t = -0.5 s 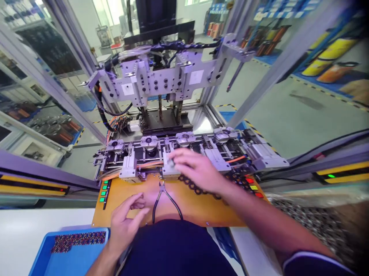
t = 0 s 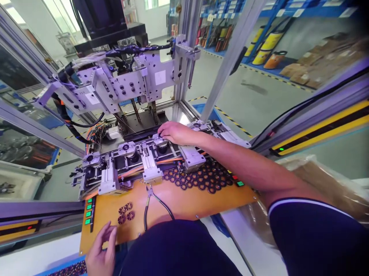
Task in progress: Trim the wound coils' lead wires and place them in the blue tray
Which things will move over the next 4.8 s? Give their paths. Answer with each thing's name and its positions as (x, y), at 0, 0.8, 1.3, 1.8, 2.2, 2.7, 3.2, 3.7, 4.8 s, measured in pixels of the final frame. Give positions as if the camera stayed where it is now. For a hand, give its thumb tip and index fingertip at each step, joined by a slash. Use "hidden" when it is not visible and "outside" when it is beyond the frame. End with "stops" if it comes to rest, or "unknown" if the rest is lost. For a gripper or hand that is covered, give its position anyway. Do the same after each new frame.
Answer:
black unwound stator core: hidden hidden hidden hidden hidden hidden (204, 183) (204, 199) (156, 216)
left hand: (115, 232)/(109, 225) (118, 229)/(113, 222) (124, 230)/(120, 224) (123, 218)/(121, 205) (165, 149)/(165, 136) (168, 152)/(164, 134) (165, 152)/(162, 133) (181, 178)/(176, 152) (162, 224)/(155, 210)
right hand: (161, 137)/(159, 140) (164, 136)/(158, 138) (172, 141)/(159, 141) (200, 148)/(185, 136) (224, 194)/(219, 181) (222, 198)/(210, 188) (204, 191)/(199, 188) (207, 204)/(201, 203) (159, 213)/(155, 224)

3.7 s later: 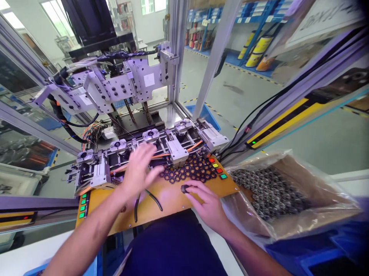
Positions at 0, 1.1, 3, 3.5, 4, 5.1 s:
copper-wound stator coil: (114, 212) (114, 212) (114, 212) (114, 212) (103, 223) (108, 227)
black unwound stator core: (185, 189) (140, 201) hidden (182, 125) (182, 125) hidden
left hand: (163, 169)/(159, 146) (145, 208)/(139, 196) unknown
right hand: (187, 192)/(183, 192) (141, 196)/(138, 207) (191, 125)/(180, 126) (228, 167)/(226, 167) (223, 169)/(225, 172) unknown

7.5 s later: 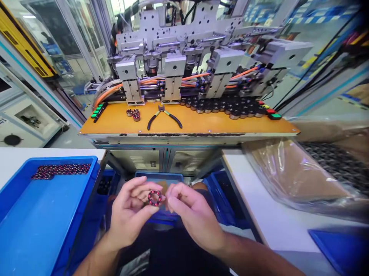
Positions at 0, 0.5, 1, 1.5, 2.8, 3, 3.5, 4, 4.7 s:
copper-wound stator coil: (155, 198) (154, 203) (162, 213) (171, 231) (165, 221) (164, 220) (164, 226) (164, 233) (162, 219)
left hand: (156, 207)/(148, 183) (158, 218)/(158, 196) (164, 225)/(165, 205) (171, 245)/(175, 227) (170, 239)/(169, 214) (170, 240)/(168, 213) (173, 252)/(169, 221) (165, 262)/(170, 228) (171, 244)/(164, 206)
right hand: (168, 195)/(173, 205) (158, 198)/(164, 208) (168, 215)/(180, 217) (160, 218)/(165, 220) (173, 214)/(178, 228) (175, 215)/(183, 231) (180, 235)/(187, 246) (173, 239)/(170, 232) (174, 221)/(170, 226)

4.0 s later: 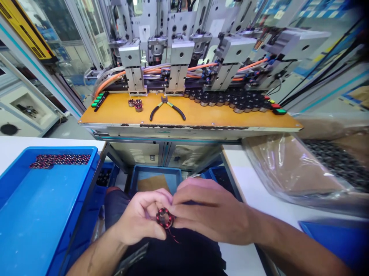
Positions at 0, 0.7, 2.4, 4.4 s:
copper-wound stator coil: (165, 218) (163, 205) (157, 207) (154, 213)
left hand: (165, 243)/(170, 214) (171, 228)/(166, 193) (152, 244)/(151, 210) (143, 231)/(163, 205)
right hand: (174, 223)/(171, 217) (175, 206)/(171, 211) (171, 208)/(168, 210) unknown

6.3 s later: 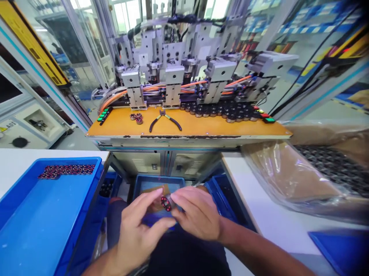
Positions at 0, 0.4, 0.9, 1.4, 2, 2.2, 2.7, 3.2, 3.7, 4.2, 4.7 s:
green-and-black cutting pliers: (164, 119) (164, 119) (164, 119) (164, 119) (160, 119) (166, 125) (183, 212) (175, 217) (173, 217) (174, 218) (178, 222)
copper-wound stator coil: (167, 202) (165, 202) (159, 201) (155, 206) (132, 193) (128, 192) (139, 192) (146, 194) (146, 195) (146, 197) (148, 200)
left hand: (168, 215)/(163, 192) (167, 215)/(170, 197) (161, 209)/(165, 197) (155, 216)/(161, 205) (134, 201)/(135, 196) (130, 201)/(130, 196) (140, 200)/(142, 193) (146, 203)/(149, 196) (146, 203)/(149, 198) (146, 206)/(149, 200) (146, 212)/(133, 204)
right hand: (174, 206)/(168, 200) (173, 215)/(168, 211) (190, 191)/(190, 200) (164, 204)/(170, 214) (147, 128)/(161, 115) (165, 138)/(167, 126) (186, 225)/(174, 199) (183, 249)/(162, 205) (177, 245)/(159, 208) (177, 243)/(160, 213) (195, 255)/(174, 211)

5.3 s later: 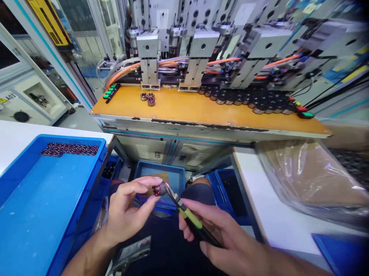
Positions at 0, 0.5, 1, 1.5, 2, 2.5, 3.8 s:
green-and-black cutting pliers: (186, 211) (185, 202) (181, 101) (176, 103) (176, 99) (181, 94) (192, 95)
copper-wound stator coil: (160, 189) (143, 191) (33, 198) (47, 163) (49, 155) stops
copper-wound stator coil: (151, 101) (151, 101) (151, 101) (151, 101) (151, 101) (151, 101) (153, 178)
left hand: (154, 201)/(146, 192) (145, 199)/(143, 185) (60, 188)/(63, 185) (63, 159)/(60, 159) (60, 154)/(55, 151) (146, 108)/(138, 96) (154, 188)/(138, 164)
right hand: (201, 243)/(188, 202) (193, 225)/(177, 198) (182, 107)/(185, 98) (178, 108)/(183, 103) (177, 103)/(180, 101) (177, 103)/(181, 97) unknown

